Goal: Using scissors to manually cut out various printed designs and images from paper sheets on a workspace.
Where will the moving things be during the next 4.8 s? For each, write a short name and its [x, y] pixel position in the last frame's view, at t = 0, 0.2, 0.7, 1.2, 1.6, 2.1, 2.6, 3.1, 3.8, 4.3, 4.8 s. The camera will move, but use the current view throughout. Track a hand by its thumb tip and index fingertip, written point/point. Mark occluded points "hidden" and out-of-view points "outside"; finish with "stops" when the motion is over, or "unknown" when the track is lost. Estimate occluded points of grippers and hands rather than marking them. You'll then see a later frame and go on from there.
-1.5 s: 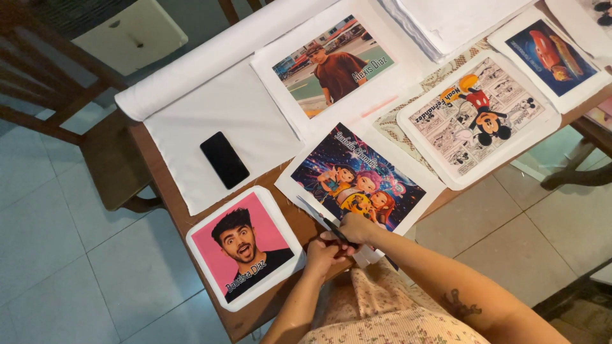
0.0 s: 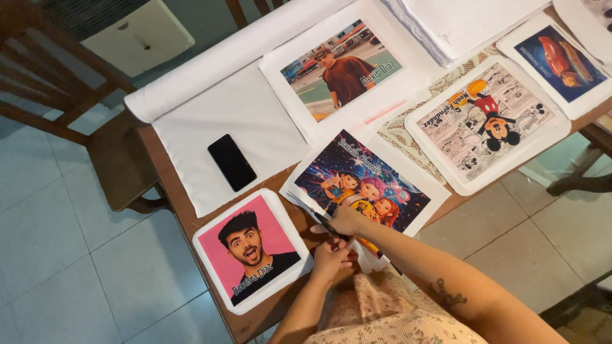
black-handled scissors: [318, 217] [316, 216] [310, 211] [304, 208] [300, 206] [295, 204] [295, 193] [438, 176] [438, 199] [361, 155] [397, 176]
sheet with three cartoon girls print: [363, 189] [363, 189] [361, 189] [358, 189] [358, 188] [357, 190] [358, 194] [358, 194] [374, 215] [369, 196] [365, 180]
white trimmed strip: [351, 247] [350, 245] [345, 240] [339, 236] [337, 234] [334, 233] [331, 250] hidden hidden hidden hidden
left hand: [352, 247]/[346, 245] [352, 245]/[347, 243] [352, 244]/[347, 238] [350, 243]/[350, 246] [352, 244]/[351, 247] [351, 245]/[351, 248] [348, 276]/[350, 274] [314, 331]/[316, 337] [371, 258]/[361, 237] [375, 272]/[367, 252] [342, 235]/[336, 219]
right hand: [324, 234]/[330, 241] [319, 231]/[326, 240] [314, 228]/[320, 236] [296, 222]/[321, 228] [292, 220]/[317, 226] [290, 219]/[314, 223] [295, 210]/[316, 215] [421, 195]/[427, 197] [427, 216]/[433, 219] [387, 146]/[382, 136] [400, 191]/[407, 184]

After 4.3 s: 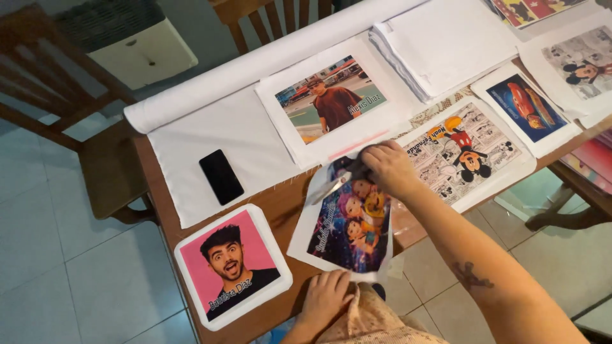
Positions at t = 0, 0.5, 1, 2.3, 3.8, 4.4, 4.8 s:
black-handled scissors: [344, 178] [377, 199] [369, 195] [399, 311] [382, 301] [382, 298] [376, 295]
sheet with three cartoon girls print: [349, 216] [347, 202] [351, 198] [363, 199] stops
left hand: [352, 293]/[345, 273] [322, 254]/[317, 237] [355, 280]/[349, 257] [355, 271]/[351, 273] [361, 275]/[357, 276] stops
right hand: [368, 171]/[364, 161] [380, 214]/[386, 208] [388, 209]/[385, 192] [398, 332]/[419, 341] [376, 323]/[395, 331] [377, 320]/[396, 328] [372, 318]/[391, 325]

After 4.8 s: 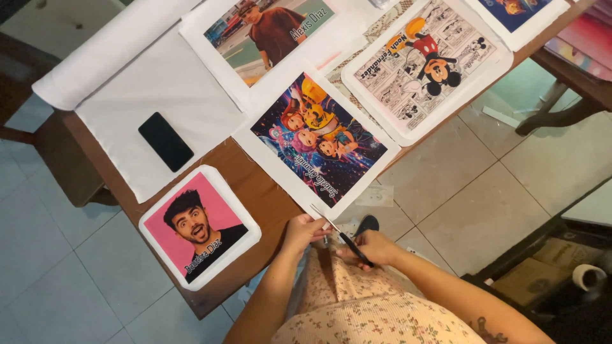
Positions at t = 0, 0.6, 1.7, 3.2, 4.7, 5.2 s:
black-handled scissors: [340, 234] [339, 233] [330, 230] [316, 220] [304, 210] [299, 208]
sheet with three cartoon girls print: [318, 140] [319, 144] [322, 150] [321, 153] stops
white trimmed strip: hidden hidden [317, 221] [310, 218] stops
left hand: [327, 220]/[325, 221] [329, 224]/[327, 223] [332, 231]/[331, 229] [325, 235]/[324, 237] [325, 241]/[326, 238] [329, 236]/[328, 237]
right hand: [337, 256]/[357, 260] [336, 256]/[355, 259] [326, 250]/[346, 252] [323, 237]/[328, 243] [308, 229]/[319, 235] [299, 226]/[316, 232]

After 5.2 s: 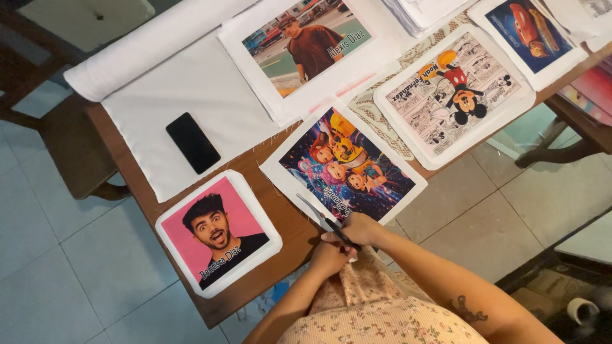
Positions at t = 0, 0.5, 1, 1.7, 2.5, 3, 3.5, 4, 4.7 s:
black-handled scissors: [327, 221] [323, 218] [320, 217] [314, 214] [307, 209] [303, 207] [299, 203] [295, 201] [289, 197]
white trimmed strip: [330, 231] [337, 238] [342, 243] [344, 244] [343, 242] [340, 239] [337, 235] [333, 232] [329, 229]
right hand: [327, 239]/[343, 247] [319, 238]/[339, 244] [317, 236]/[336, 239] [311, 232]/[330, 236] [313, 229]/[322, 233] [307, 225]/[317, 232] [297, 222]/[314, 227] [296, 220]/[308, 224] [285, 214]/[307, 221]

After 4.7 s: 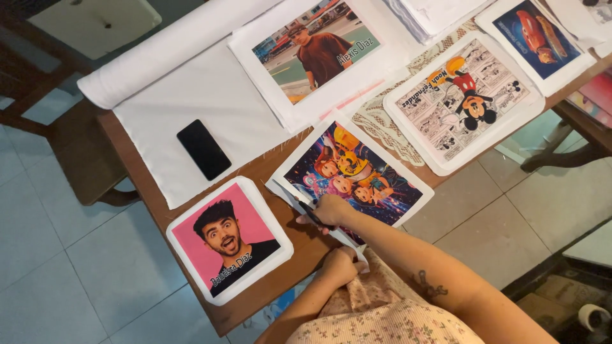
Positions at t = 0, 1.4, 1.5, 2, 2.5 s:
black-handled scissors: [301, 204] [286, 198] [288, 198] [344, 160] [332, 164]
sheet with three cartoon girls print: [353, 184] [350, 185] [350, 185] [351, 186] [340, 179]
white trimmed strip: [339, 236] [330, 231] [330, 231] [299, 251] hidden
left hand: [367, 265]/[358, 265] [366, 266]/[361, 271] [366, 265]/[355, 273] [306, 300]/[303, 306] [306, 298]/[307, 295]
right hand: [297, 221]/[319, 228] [279, 212]/[303, 219] [279, 213]/[301, 218] [349, 179]/[349, 179] [353, 175]/[347, 157]

